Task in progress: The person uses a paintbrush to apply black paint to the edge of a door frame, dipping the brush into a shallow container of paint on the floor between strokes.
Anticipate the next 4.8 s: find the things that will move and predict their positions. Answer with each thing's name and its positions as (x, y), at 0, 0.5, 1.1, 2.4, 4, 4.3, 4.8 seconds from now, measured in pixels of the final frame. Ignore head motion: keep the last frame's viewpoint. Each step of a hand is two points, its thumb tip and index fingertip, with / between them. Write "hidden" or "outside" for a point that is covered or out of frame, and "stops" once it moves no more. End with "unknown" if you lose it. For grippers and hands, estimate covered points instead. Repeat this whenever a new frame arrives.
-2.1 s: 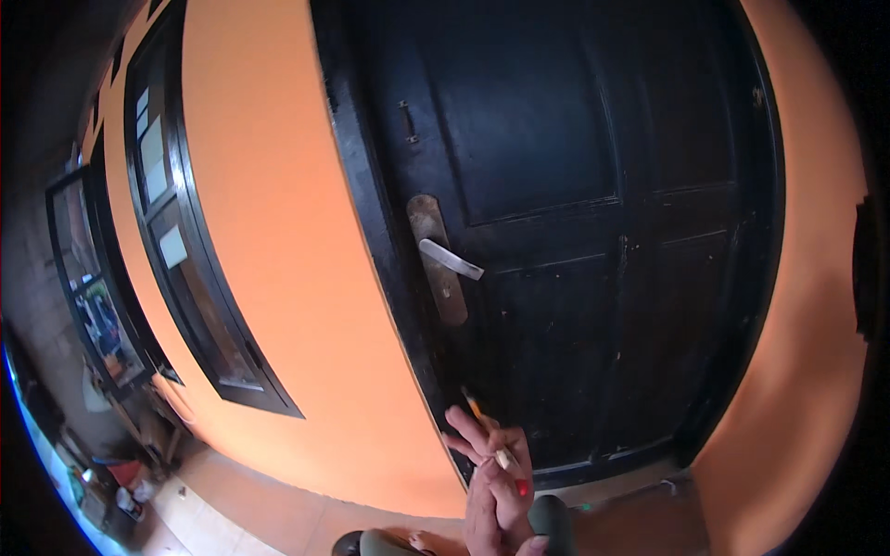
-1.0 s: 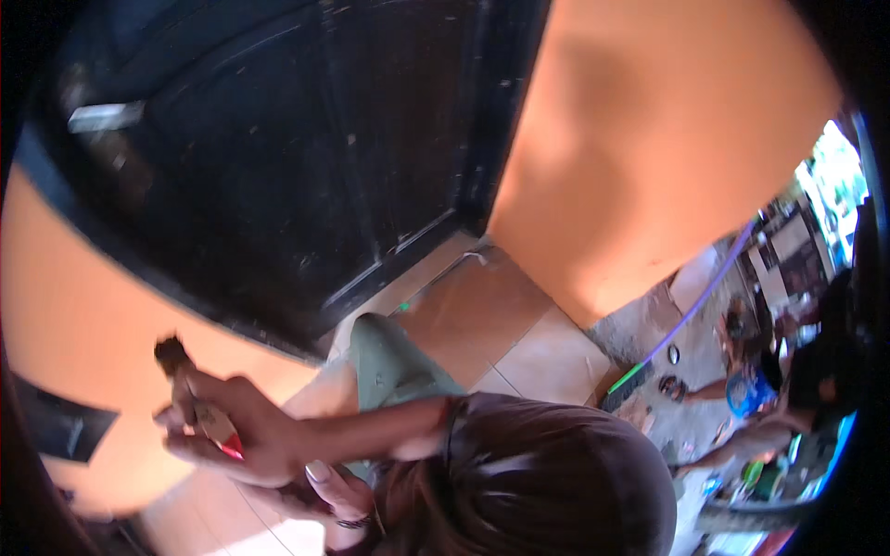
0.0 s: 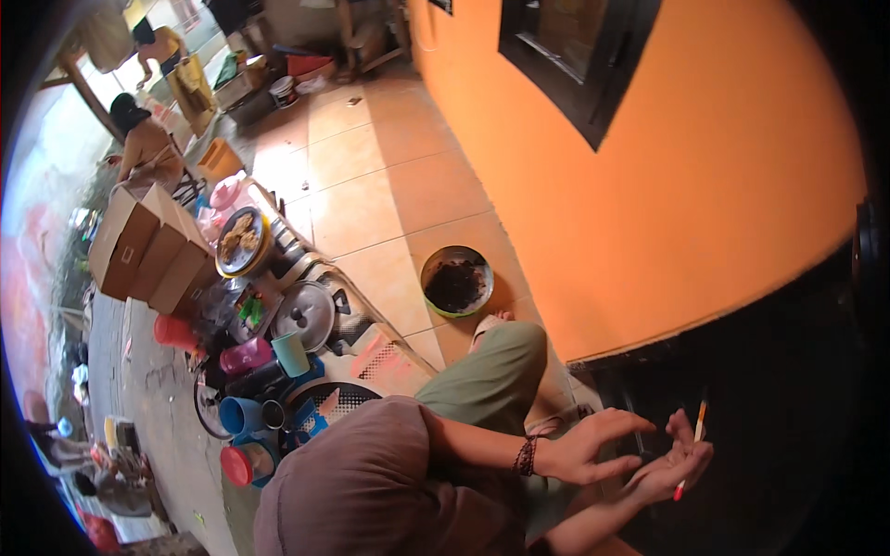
paintbrush with red-tipped cream handle: (694, 442) (632, 397) (581, 333) (582, 349) (619, 469) (603, 456) (579, 468)
round green tin of black paint: (456, 281) (456, 281) (456, 281) (451, 268) (574, 418) stops
left hand: (629, 461)/(650, 422) (547, 310)/(544, 303) (425, 322)/(419, 331) (427, 289)/(427, 292) (512, 394)/(528, 377) (510, 394)/(533, 374) (504, 395)/(532, 371)
right hand: (704, 446)/(689, 425) (635, 396)/(632, 387) (579, 337)/(576, 335) (577, 348)/(576, 348) (619, 475)/(625, 469) (599, 461)/(605, 453) (573, 478)/(578, 465)

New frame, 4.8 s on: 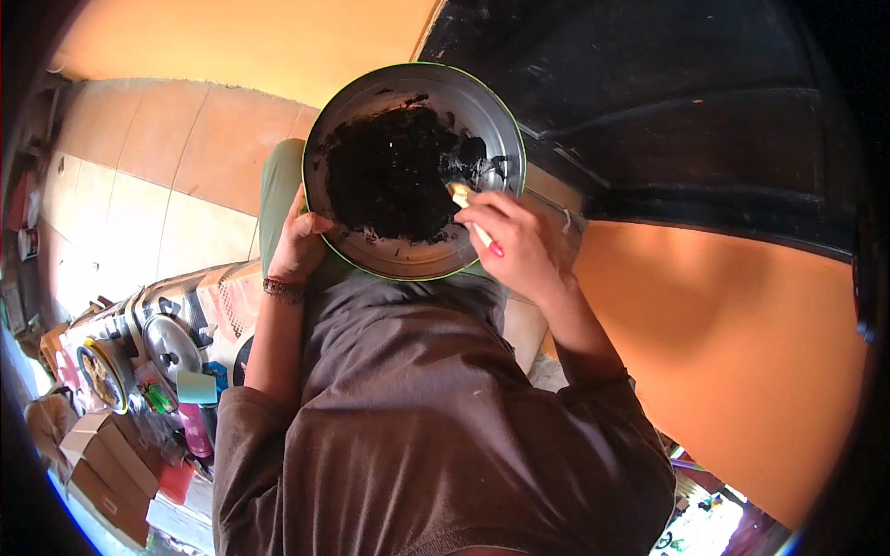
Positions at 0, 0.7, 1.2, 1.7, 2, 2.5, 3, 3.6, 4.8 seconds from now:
paintbrush with red-tipped cream handle: (470, 211) (465, 182) (462, 204) (480, 218) (435, 195) (462, 187) (475, 159) (484, 162) (508, 169)
round green tin of black paint: (413, 171) (414, 173) (414, 172) (413, 175) (416, 174) (416, 173) (414, 176) (413, 174) (369, 153)
left hand: (322, 217)/(332, 165) (318, 220)/(329, 168) (321, 217)/(334, 166) (319, 214)/(334, 168) (323, 211)/(338, 164) (324, 212)/(337, 166) (321, 211)/(335, 166) (324, 210)/(336, 166) (293, 212)/(298, 185)
right hand: (476, 226)/(466, 210) (468, 209)/(460, 191) (469, 224)/(456, 205) (482, 230)/(470, 219) (451, 221)/(429, 204) (470, 212)/(452, 192) (475, 167)/(471, 155) (483, 175)/(478, 163) (541, 178)/(538, 166)

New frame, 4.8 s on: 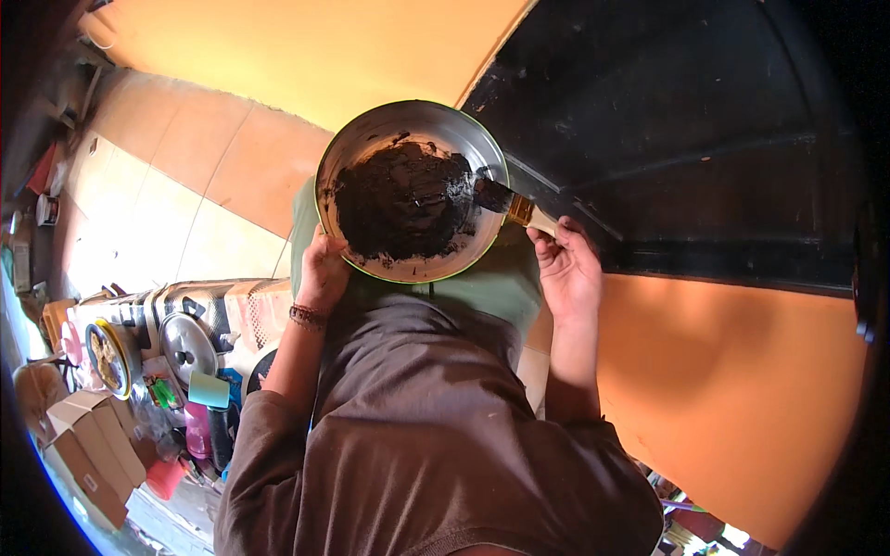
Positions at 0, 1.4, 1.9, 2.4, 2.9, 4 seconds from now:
paintbrush with red-tipped cream handle: (537, 218) (463, 164) (438, 128) (422, 127) (536, 187) (429, 133)
round green tin of black paint: (413, 192) (267, 211) (265, 194) stops
left hand: (335, 237)/(342, 213) (280, 236)/(283, 229) (283, 233)/(297, 241) (250, 203)/(257, 203) (349, 146)/(350, 141) (412, 153)/(415, 159)
right hand: (564, 228)/(563, 217) (479, 161)/(476, 152) (451, 119)/(447, 115) (438, 121)/(432, 114) (546, 179)/(531, 175) (438, 116)/(418, 121)

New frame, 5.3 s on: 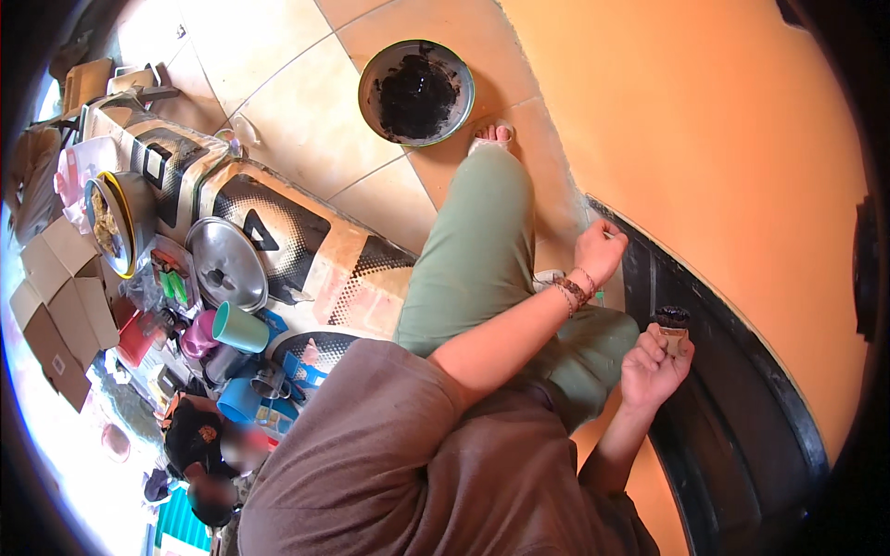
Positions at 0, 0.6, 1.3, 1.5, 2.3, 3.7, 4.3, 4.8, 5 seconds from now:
paintbrush with red-tipped cream handle: (673, 338) (644, 405) (659, 434) (649, 431) (672, 406) (680, 387) (688, 368) (676, 356) (688, 357)
left hand: (617, 231)/(612, 231) (569, 212)/(569, 212) (560, 234)/(562, 217) (554, 242)/(556, 220) (582, 253)/(575, 245) (562, 185)/(549, 179) (587, 203)/(577, 189) (586, 238)/(577, 230) (587, 236)/(579, 228)
right hand: (685, 333)/(676, 324) (666, 405)/(663, 402) (662, 444)/(661, 442) (657, 440)/(659, 439) (681, 416)/(680, 413) (691, 408)/(689, 380) (697, 400)/(697, 367) (677, 378)/(684, 359) (680, 368)/(690, 358)

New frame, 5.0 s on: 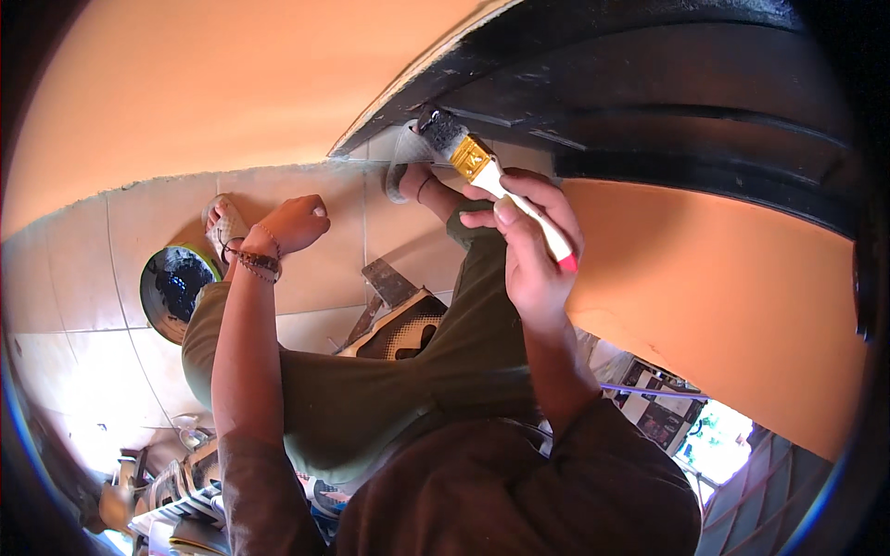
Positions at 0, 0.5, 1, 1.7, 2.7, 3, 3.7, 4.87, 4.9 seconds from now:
paintbrush with red-tipped cream handle: (492, 181) (511, 180) (490, 168) (469, 186) (439, 171) (426, 183) (400, 177) (392, 180) (387, 177)
right hand: (502, 206)/(497, 177) (489, 210)/(514, 183) (459, 199)/(486, 173) (439, 205)/(464, 187) (419, 189)/(431, 179) (406, 197)/(420, 186) (388, 187)/(396, 178) (376, 194)/(381, 184) (375, 194)/(379, 185)

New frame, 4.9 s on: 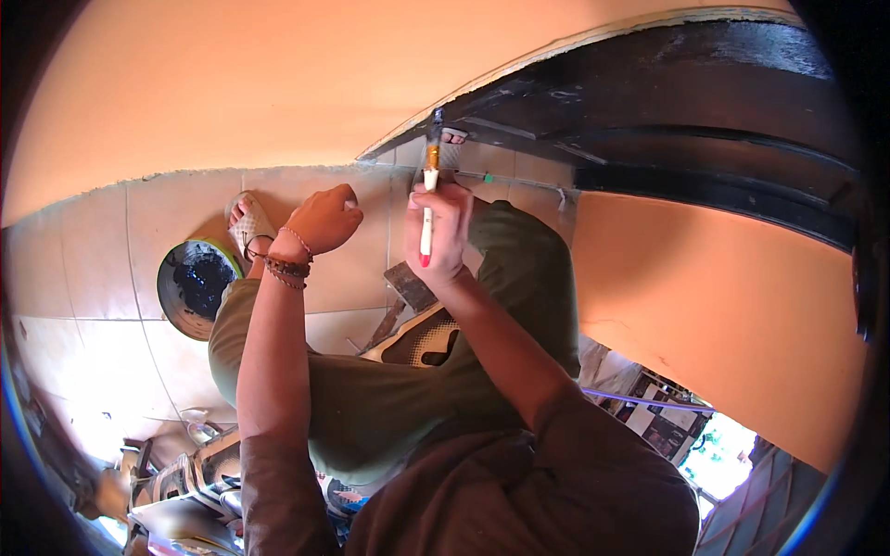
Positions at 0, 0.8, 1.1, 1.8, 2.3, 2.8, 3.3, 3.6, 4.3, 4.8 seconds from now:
paintbrush with red-tipped cream handle: (430, 185) (424, 189) (420, 195) (409, 190) (407, 195) (409, 195) (411, 189) (409, 194) (406, 190) (399, 190)
right hand: (415, 200)/(423, 192) (408, 206)/(414, 197) (404, 212)/(411, 200) (398, 205)/(405, 190) (394, 209)/(401, 195) (397, 209)/(402, 195) (399, 203)/(404, 192) (400, 205)/(404, 193) (402, 202)/(405, 189) (393, 203)/(395, 189)

